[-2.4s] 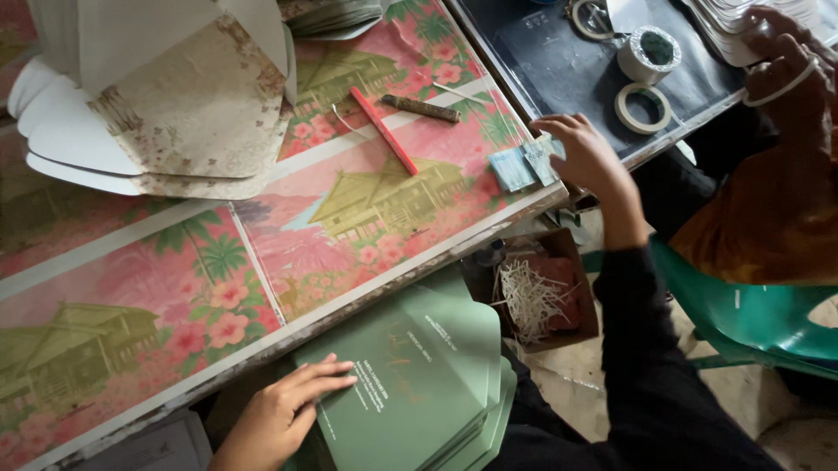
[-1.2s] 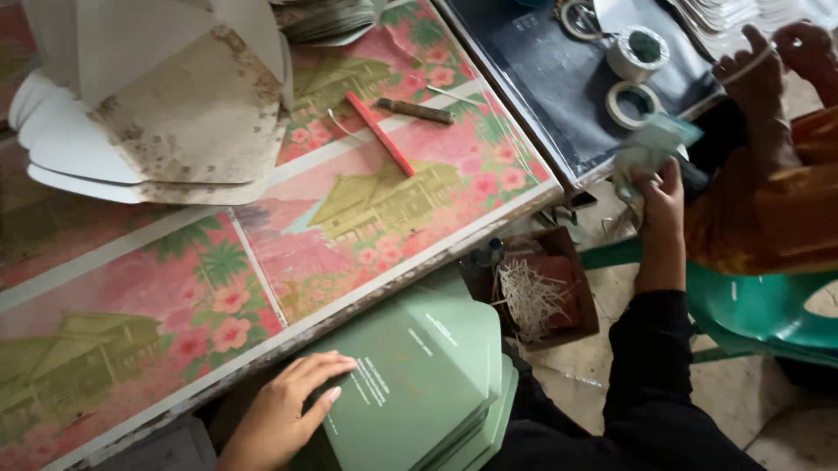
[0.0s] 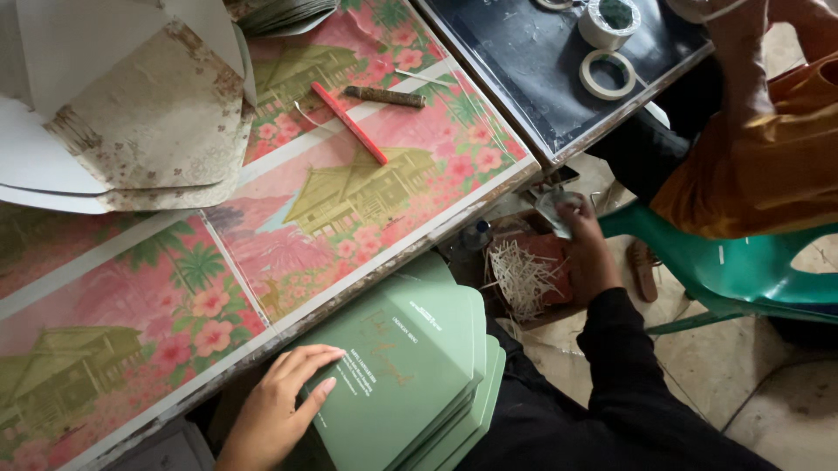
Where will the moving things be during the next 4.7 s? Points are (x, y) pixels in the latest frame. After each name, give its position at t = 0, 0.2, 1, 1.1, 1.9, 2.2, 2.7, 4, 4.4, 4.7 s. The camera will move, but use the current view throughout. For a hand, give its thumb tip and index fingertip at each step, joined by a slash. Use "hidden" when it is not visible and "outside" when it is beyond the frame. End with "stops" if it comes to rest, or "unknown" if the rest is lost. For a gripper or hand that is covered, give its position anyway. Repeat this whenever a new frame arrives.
crumpled blue banknotes: (557, 209) (543, 221) hidden hidden hidden hidden hidden hidden hidden hidden
left hand: (333, 389)/(345, 364) (335, 391)/(346, 365) (340, 384)/(349, 361) (341, 383)/(348, 360) (335, 379)/(344, 350) (328, 393)/(341, 359) (327, 382)/(343, 348) (233, 186)/(216, 163) (216, 183)/(215, 174) (220, 194)/(219, 188)
right hand: (554, 200)/(561, 192) (535, 221)/(528, 211) (468, 217)/(474, 200) (453, 221)/(463, 217) (446, 224)/(437, 218) (435, 253)/(436, 238) (440, 256)/(430, 227) (446, 246)/(436, 243) (459, 253)/(449, 252) (443, 256)/(436, 256)

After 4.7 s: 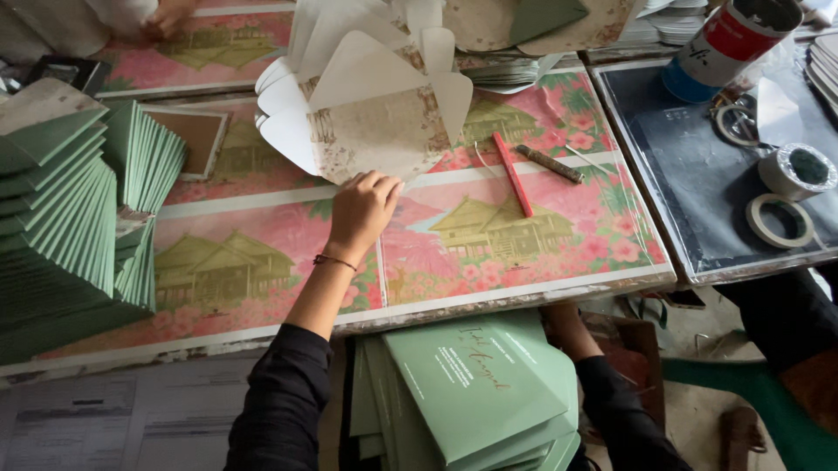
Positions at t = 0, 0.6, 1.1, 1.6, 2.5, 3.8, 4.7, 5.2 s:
green envelope with floral lining: (375, 128) (381, 152) (404, 227) (415, 281) (412, 277) (419, 267) stops
left hand: (401, 195)/(401, 190) (399, 227)/(399, 228) (388, 261)/(372, 226) (349, 271)/(334, 253) (340, 270)/(339, 262) (376, 321)/(364, 263) (373, 287)/(346, 234) (381, 279)/(393, 248)
right hand: (540, 326)/(533, 322) (556, 337)/(552, 335) (477, 225)/(470, 205) (475, 236)/(469, 214) (476, 239)/(470, 228) (467, 249)/(468, 217) (466, 256)/(449, 220) (452, 259)/(431, 230)

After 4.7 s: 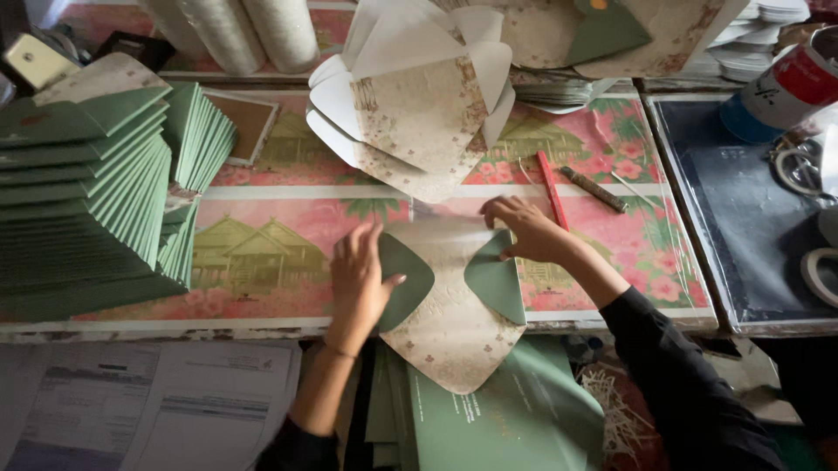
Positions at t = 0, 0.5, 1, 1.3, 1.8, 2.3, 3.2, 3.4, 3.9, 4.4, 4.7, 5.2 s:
green envelope with floral lining: (448, 277) (449, 278) (446, 288) (453, 306) (506, 410) (498, 413) stops
green envelope with floral lining: (419, 107) (419, 107) (419, 107) (419, 107) (427, 140) (458, 263) (451, 282) (450, 282) (448, 286) (446, 283) (441, 283) (440, 280)
left hand: (403, 289)/(384, 234) (412, 282)/(428, 253) (427, 290)/(419, 242) (375, 332)/(401, 314) (405, 410)/(450, 416) (413, 295)/(409, 266) (382, 265)/(371, 249) (382, 263)/(371, 252) (377, 268)/(371, 263) (381, 298)/(375, 268) (400, 297)/(391, 268) (393, 328)/(398, 270)
right hand: (499, 270)/(487, 231) (487, 271)/(470, 239) (500, 345)/(465, 310) (512, 156)/(504, 135) (429, 251)/(438, 189) (493, 300)/(492, 290) (510, 247)/(509, 221) (506, 250)/(505, 223) (510, 255)/(506, 248) (524, 275)/(515, 255) (495, 286)/(491, 252) (510, 314)/(483, 252)

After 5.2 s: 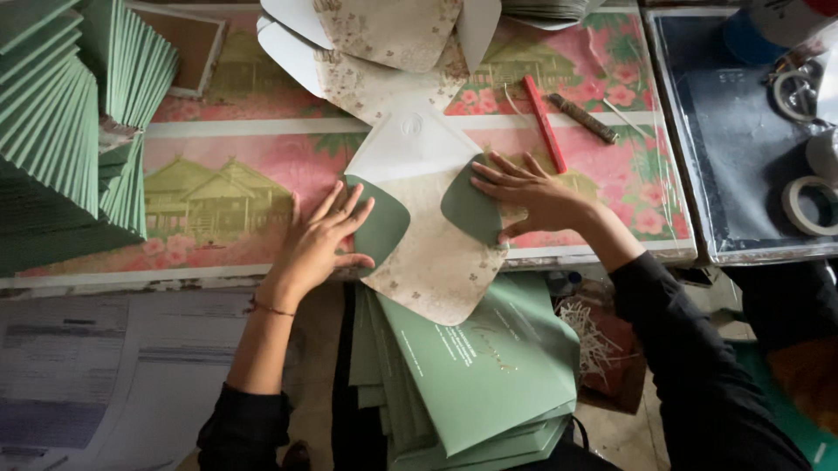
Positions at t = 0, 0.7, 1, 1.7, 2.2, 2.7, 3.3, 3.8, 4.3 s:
green envelope with floral lining: (422, 220) (423, 211) (423, 211) (421, 217) (427, 227) (494, 348) (481, 347) stops
green envelope with floral lining: (386, 20) (386, 20) (386, 20) (386, 20) (386, 20) outside (378, 29) outside outside
green envelope with floral lining: (386, 89) (386, 89) (386, 89) (386, 89) (386, 89) (386, 89) (386, 89) (406, 125) (409, 123)
left hand: (375, 271)/(376, 211) (377, 230)/(345, 196) (377, 222)/(346, 185) (400, 211)/(402, 181) (410, 218)/(385, 177) (405, 351)/(434, 348) (382, 313)/(429, 297) (428, 141)/(426, 107) (373, 130)/(370, 106)
right hand: (495, 253)/(468, 189) (478, 207)/(476, 160) (481, 210)/(456, 154) (443, 220)/(426, 176) (439, 100)/(430, 82) (422, 79)/(405, 78) (413, 87)/(405, 82) outside (689, 101)/(700, 87)

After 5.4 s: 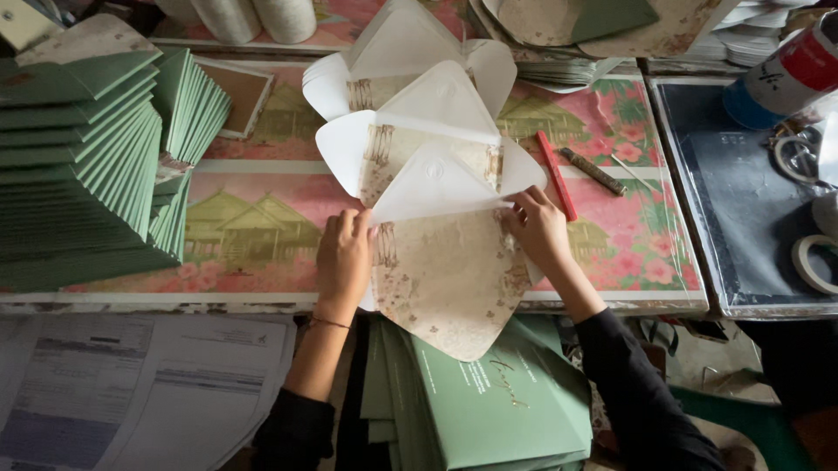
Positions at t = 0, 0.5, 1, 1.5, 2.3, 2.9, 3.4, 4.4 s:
green envelope with floral lining: (441, 259) (441, 257) (444, 258) (441, 257) (443, 258) (444, 257) (444, 250) (507, 388)
left hand: (376, 241)/(370, 224) (370, 243)/(372, 234) (376, 274)/(370, 245) (403, 282)/(391, 244) (394, 265)/(387, 238) (401, 258)/(409, 196) (424, 248)/(421, 217) (430, 385)/(453, 384)
right hand: (506, 219)/(502, 207) (502, 227)/(501, 211) (521, 255)/(513, 226) (492, 270)/(484, 234) (495, 248)/(493, 232) (486, 246)/(473, 222) (460, 263)/(442, 224) (468, 251)/(463, 207)

